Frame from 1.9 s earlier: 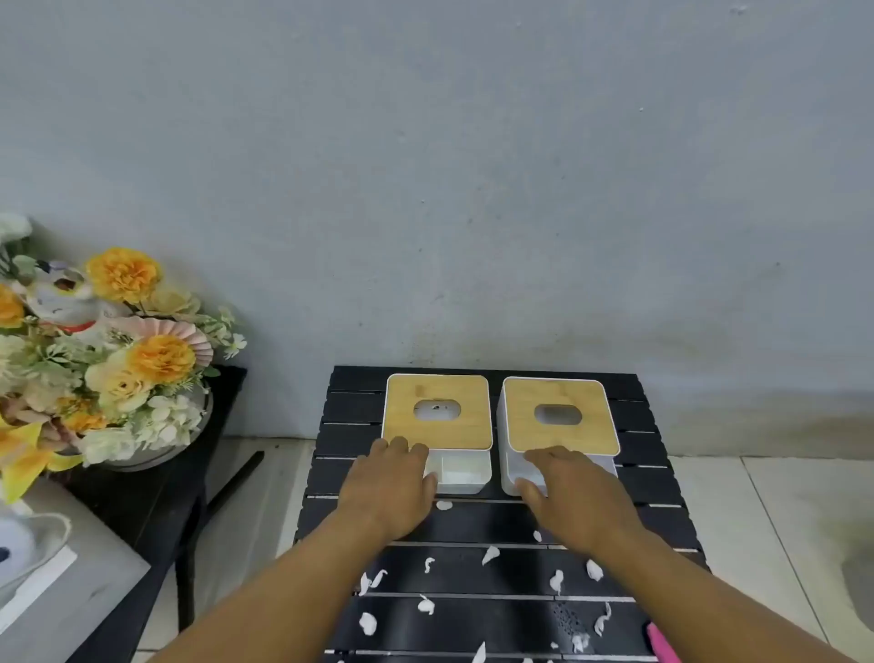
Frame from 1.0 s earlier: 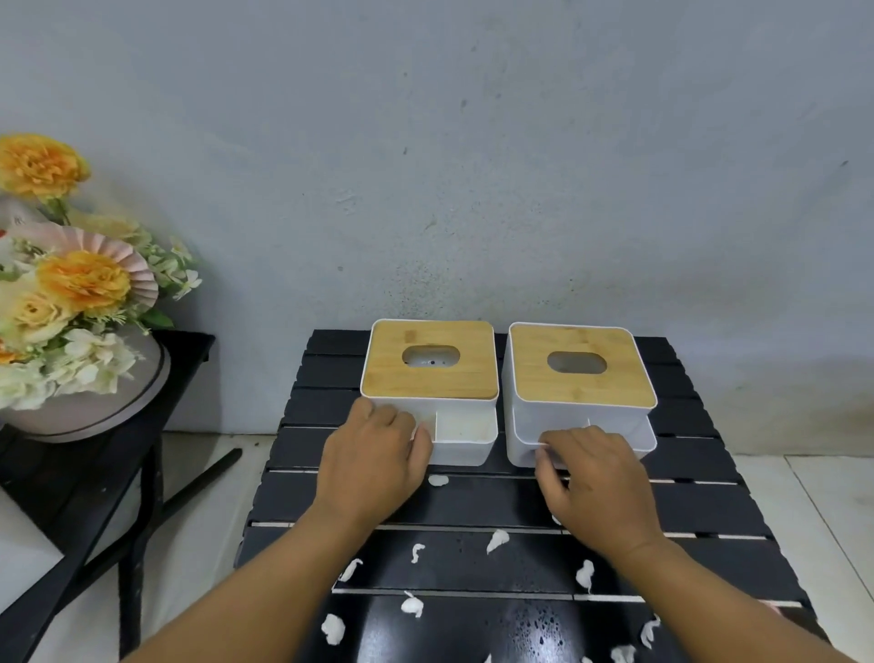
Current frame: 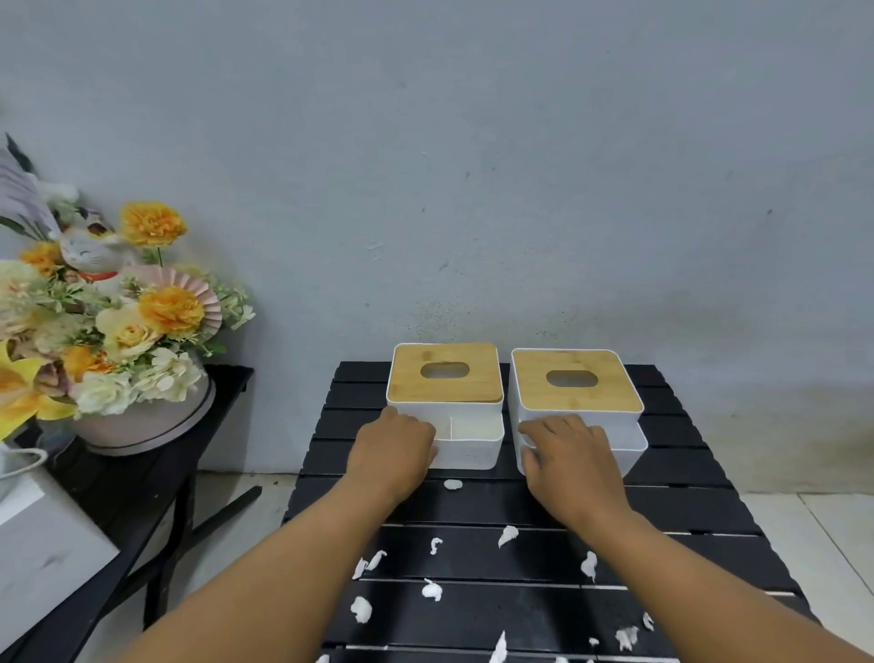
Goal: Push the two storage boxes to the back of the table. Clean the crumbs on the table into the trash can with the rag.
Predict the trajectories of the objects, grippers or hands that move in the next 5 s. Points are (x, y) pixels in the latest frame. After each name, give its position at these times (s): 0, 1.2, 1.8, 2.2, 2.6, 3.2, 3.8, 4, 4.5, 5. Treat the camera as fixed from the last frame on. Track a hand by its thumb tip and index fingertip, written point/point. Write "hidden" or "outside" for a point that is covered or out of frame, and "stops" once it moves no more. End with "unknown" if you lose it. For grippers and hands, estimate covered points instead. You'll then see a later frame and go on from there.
white storage box with wooden lid: (445, 402) (362, 370) stops
white storage box with wooden lid: (576, 409) (480, 370) (467, 368) (469, 369) (465, 369) stops
pink rag: (784, 653) (784, 653) (784, 653) (784, 653) (784, 653) (784, 653) (784, 653) (784, 653) outside (755, 648)
left hand: (433, 436)/(416, 445) (347, 397)/(341, 403) (361, 420)/(364, 391) (355, 413)/(368, 386) (359, 411)/(371, 382) (408, 438)/(405, 399) (531, 506)/(522, 457) (588, 562)/(571, 516) (628, 642)/(608, 581) (604, 635)/(588, 586)
right hand: (529, 449)/(521, 430) (436, 403)/(433, 402) (456, 418)/(447, 401) (471, 422)/(453, 401) (466, 426)/(447, 399) (489, 439)/(482, 403) (599, 512)/(602, 498) (665, 570)/(663, 537) outside/(765, 640) outside/(747, 601)

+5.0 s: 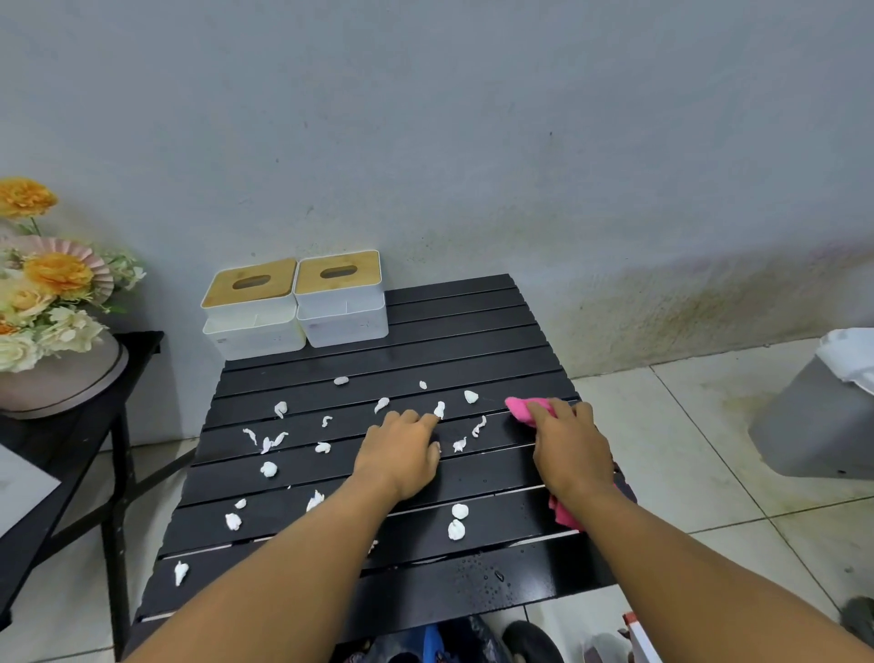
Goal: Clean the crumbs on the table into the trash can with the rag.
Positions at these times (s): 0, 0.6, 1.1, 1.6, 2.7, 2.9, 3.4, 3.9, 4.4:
pink rag: (545, 435) (450, 384) (445, 391) (423, 436) (428, 447) (437, 432) (411, 458) (422, 464) (433, 472)
left hand: (436, 440)/(432, 419) (390, 421)/(388, 404) (386, 435)/(382, 415) (382, 457)/(380, 439) (374, 480)/(369, 448) (375, 476)/(371, 442) (357, 504)/(354, 463) (342, 513)/(339, 472) (338, 517)/(334, 474)
right hand: (554, 433)/(532, 403) (442, 379)/(434, 355) (453, 392)/(431, 376) (432, 437)/(406, 421) (443, 438)/(414, 417) (445, 427)/(425, 399) (425, 463)/(395, 439) (437, 464)/(409, 440) (441, 460)/(422, 424)

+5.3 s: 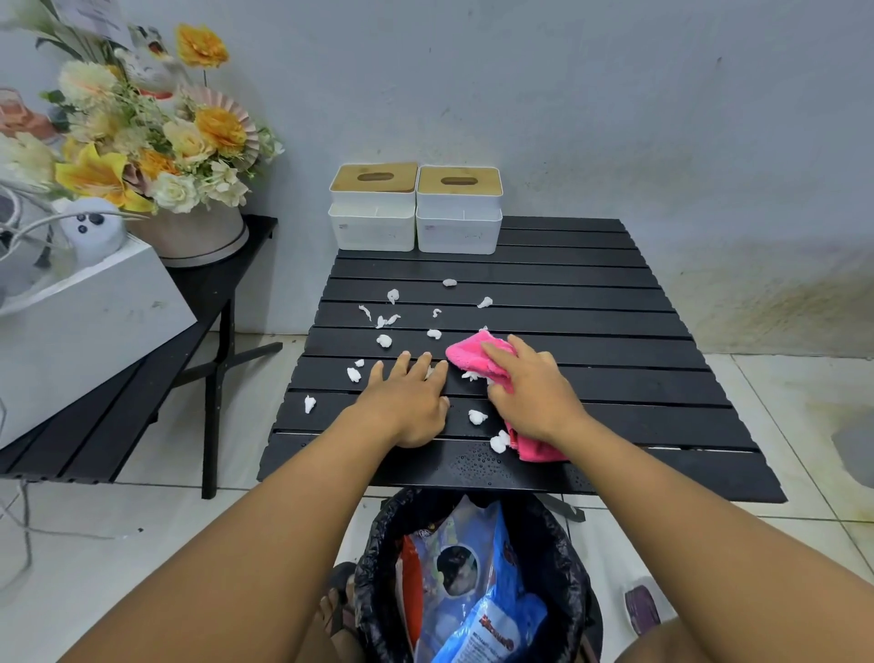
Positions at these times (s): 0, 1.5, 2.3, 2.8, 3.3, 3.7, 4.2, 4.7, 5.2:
pink rag: (496, 376) (474, 394) (478, 395) (489, 396) (460, 421) (449, 432) (445, 465) (452, 486) (476, 409)
left hand: (445, 394)/(441, 357) (433, 412)/(420, 366) (399, 428)/(403, 383) (383, 439)/(393, 379) (383, 445)/(388, 388) (378, 452)/(378, 392) stops
right hand: (500, 381)/(484, 346) (476, 397)/(463, 384) (485, 398)/(475, 387) (492, 390)/(476, 371) (466, 423)/(448, 401) (459, 437)/(440, 419) (456, 470)/(434, 451) (459, 489)/(434, 474) (481, 405)/(460, 387)

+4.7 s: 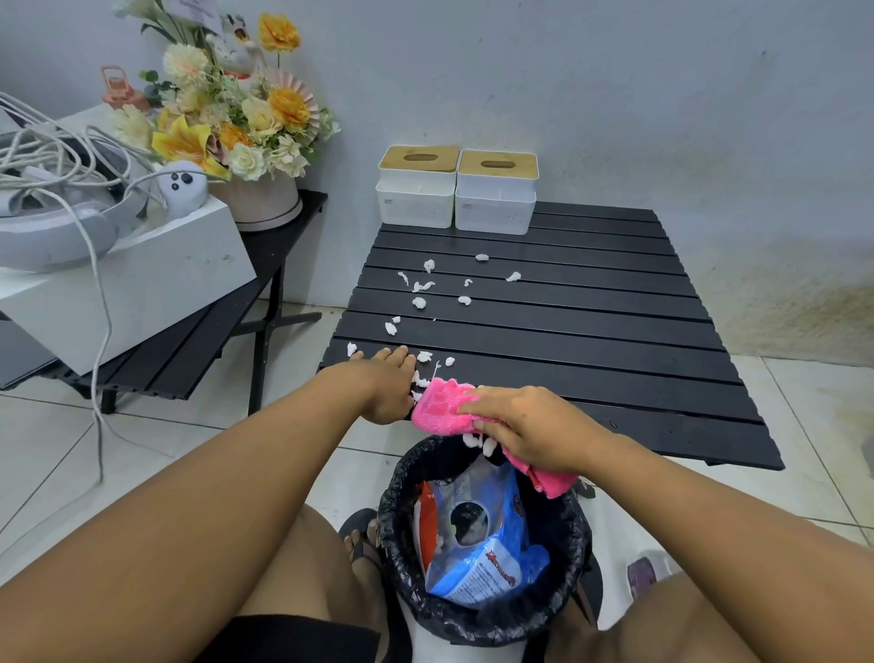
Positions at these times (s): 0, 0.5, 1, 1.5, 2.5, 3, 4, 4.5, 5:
pink rag: (471, 421) (498, 359) (510, 305) (511, 251) (489, 276) (471, 292) (510, 263) (465, 294) (473, 288)
left hand: (411, 395)/(410, 350) (408, 392)/(413, 347) (438, 337)/(440, 301) (437, 313)/(430, 281) (434, 316)/(425, 287) (425, 320)/(416, 292) (430, 316)/(419, 292) (429, 320)/(417, 293) (424, 320)/(413, 292)
right hand: (478, 423)/(456, 411) (503, 356)/(485, 340) (511, 292)/(499, 281) (509, 231)/(500, 224) (499, 272)/(474, 263) (484, 290)/(455, 279) (519, 249)/(495, 234) (479, 297)/(451, 284) (492, 292)/(469, 271)

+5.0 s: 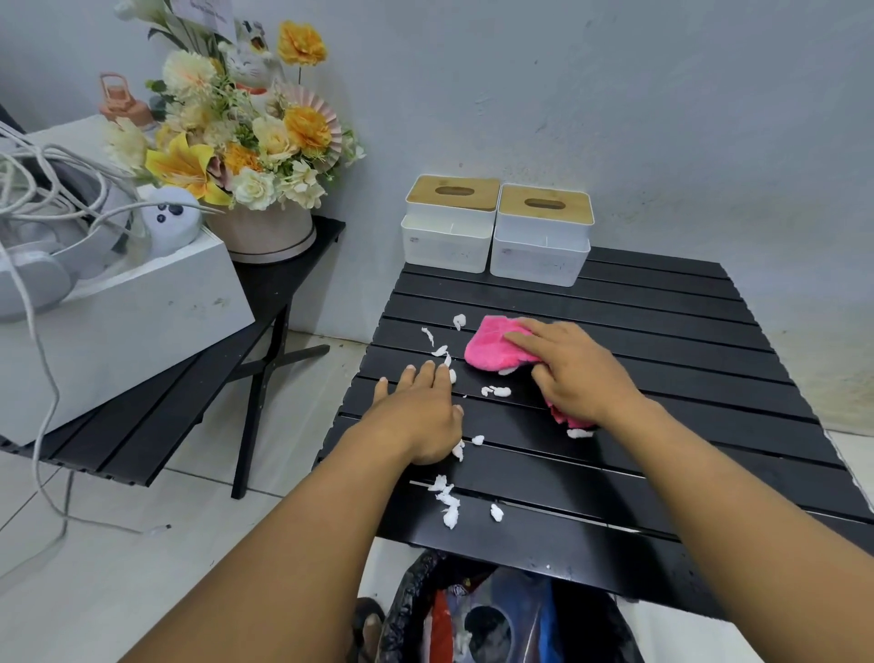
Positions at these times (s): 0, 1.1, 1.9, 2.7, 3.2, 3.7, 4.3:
pink rag: (515, 358) (568, 424) (498, 398) (502, 440) (562, 430) (514, 471) (501, 393)
left hand: (454, 403)/(441, 361) (457, 417)/(445, 373) (424, 427)/(419, 385) (416, 447)/(426, 399) (418, 463)/(425, 408) (414, 465)/(416, 420) (400, 445)/(408, 391)
right hand: (539, 366)/(510, 336) (575, 436)/(562, 390) (504, 395)/(483, 371) (511, 435)/(483, 412) (560, 413)/(539, 384) (523, 461)/(506, 424) (504, 380)/(487, 352)

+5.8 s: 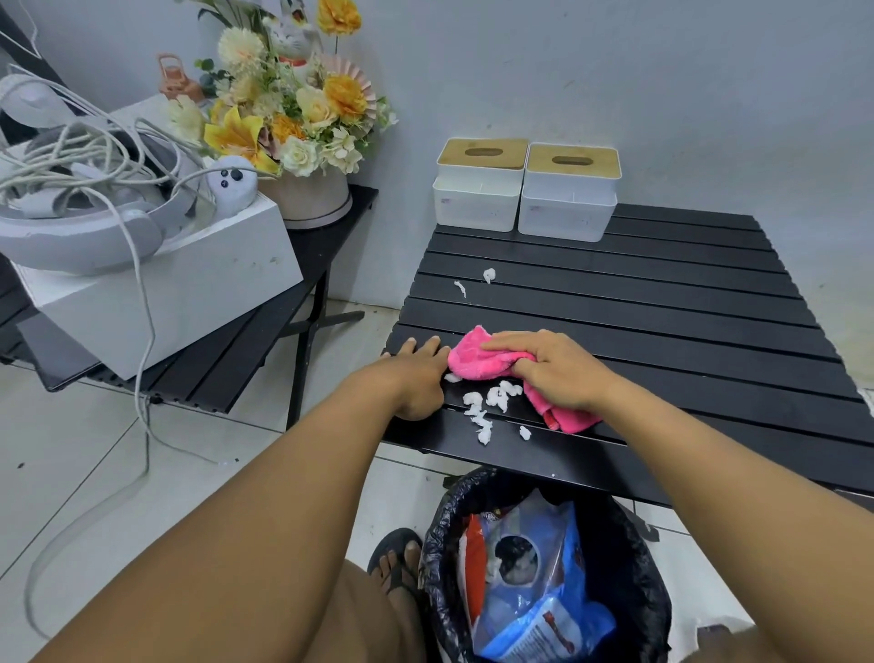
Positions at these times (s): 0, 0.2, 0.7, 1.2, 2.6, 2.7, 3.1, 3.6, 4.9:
pink rag: (508, 369) (506, 390) (534, 415) (520, 408) (508, 410) (509, 416) (531, 449) (534, 413) (519, 266)
left hand: (425, 385)/(446, 342) (427, 386)/(444, 344) (431, 393)/(447, 349) (432, 394)/(448, 349) (436, 400)/(451, 353) (437, 402)/(451, 354) (435, 399)/(451, 354) (436, 400)/(452, 355) (443, 343)/(439, 307)
right hand: (516, 365)/(478, 349) (523, 376)/(481, 374) (542, 395)/(502, 398) (537, 393)/(492, 394) (503, 423)/(483, 398) (503, 423)/(480, 404) (541, 460)/(508, 439) (533, 421)/(513, 400) (511, 244)/(501, 238)

